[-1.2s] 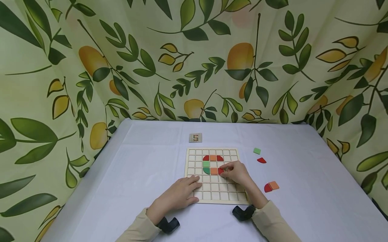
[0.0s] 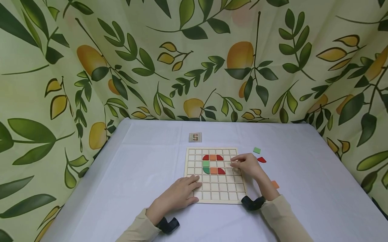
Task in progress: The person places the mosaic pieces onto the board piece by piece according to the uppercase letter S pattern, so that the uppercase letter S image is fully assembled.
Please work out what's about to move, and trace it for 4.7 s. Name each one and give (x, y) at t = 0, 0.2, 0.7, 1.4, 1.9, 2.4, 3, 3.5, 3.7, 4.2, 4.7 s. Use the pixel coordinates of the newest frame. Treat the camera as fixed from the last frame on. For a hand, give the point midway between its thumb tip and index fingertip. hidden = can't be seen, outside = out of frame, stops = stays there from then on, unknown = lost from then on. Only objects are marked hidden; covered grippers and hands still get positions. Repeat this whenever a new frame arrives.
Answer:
light green square mosaic piece: (256, 150) (256, 150) (256, 150) (256, 151) (256, 150) (257, 150) (257, 150) (257, 150) (256, 150) (252, 151) (248, 153)
right hand: (234, 164) (238, 162) (250, 152) (261, 149) (263, 150) (263, 153) (263, 153) (263, 153) (263, 153) (258, 153) (254, 155)

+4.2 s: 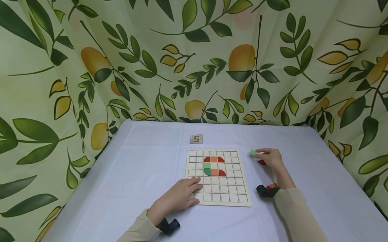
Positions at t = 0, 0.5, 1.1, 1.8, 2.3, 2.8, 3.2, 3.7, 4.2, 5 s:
light green square mosaic piece: (253, 153) (249, 155) (245, 157) (240, 162) (237, 165) (233, 168) (231, 171) (229, 174) (225, 179) (223, 181)
right hand: (259, 155) (255, 157) (250, 160) (245, 165) (242, 168) (238, 171) (235, 174) (232, 177) (228, 180) (227, 183)

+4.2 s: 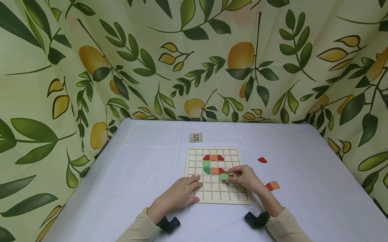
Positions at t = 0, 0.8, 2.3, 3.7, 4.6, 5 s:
right hand: (228, 179) (227, 181) (229, 179) (256, 163) (267, 162) (267, 162)

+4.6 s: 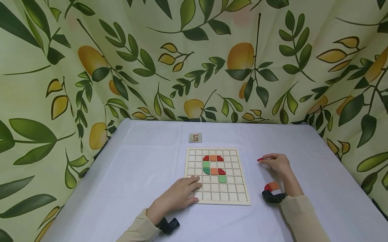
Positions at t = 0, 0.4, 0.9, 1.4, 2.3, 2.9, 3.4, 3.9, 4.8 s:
red quarter-circle mosaic piece: (260, 160) (260, 160) (260, 160) (257, 159) (250, 161) (244, 165) (237, 168) (232, 170) (228, 176)
right hand: (266, 162) (266, 162) (266, 163) (263, 162) (254, 162) (247, 166) (240, 169) (234, 173) (228, 178)

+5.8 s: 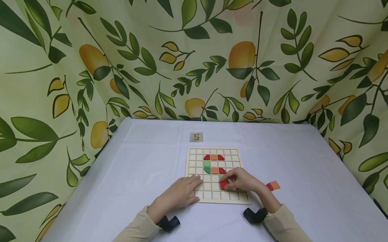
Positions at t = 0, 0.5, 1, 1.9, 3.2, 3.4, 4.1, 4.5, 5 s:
right hand: (224, 187) (225, 189) (225, 189) (225, 187) (255, 183) (261, 183) (277, 186) (279, 187) (280, 186)

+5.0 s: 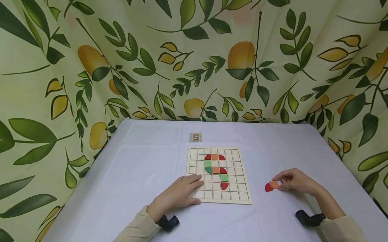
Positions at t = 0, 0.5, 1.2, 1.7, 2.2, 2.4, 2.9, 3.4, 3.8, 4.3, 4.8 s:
orange square mosaic piece: (274, 184) (274, 184) (271, 181) (267, 180) (262, 179) (260, 179) (256, 180) (251, 181) (247, 181) (242, 182) (236, 181)
right hand: (279, 186) (280, 186) (277, 185) (274, 183) (268, 183) (266, 183) (261, 184) (256, 186) (252, 185) (246, 186) (239, 185)

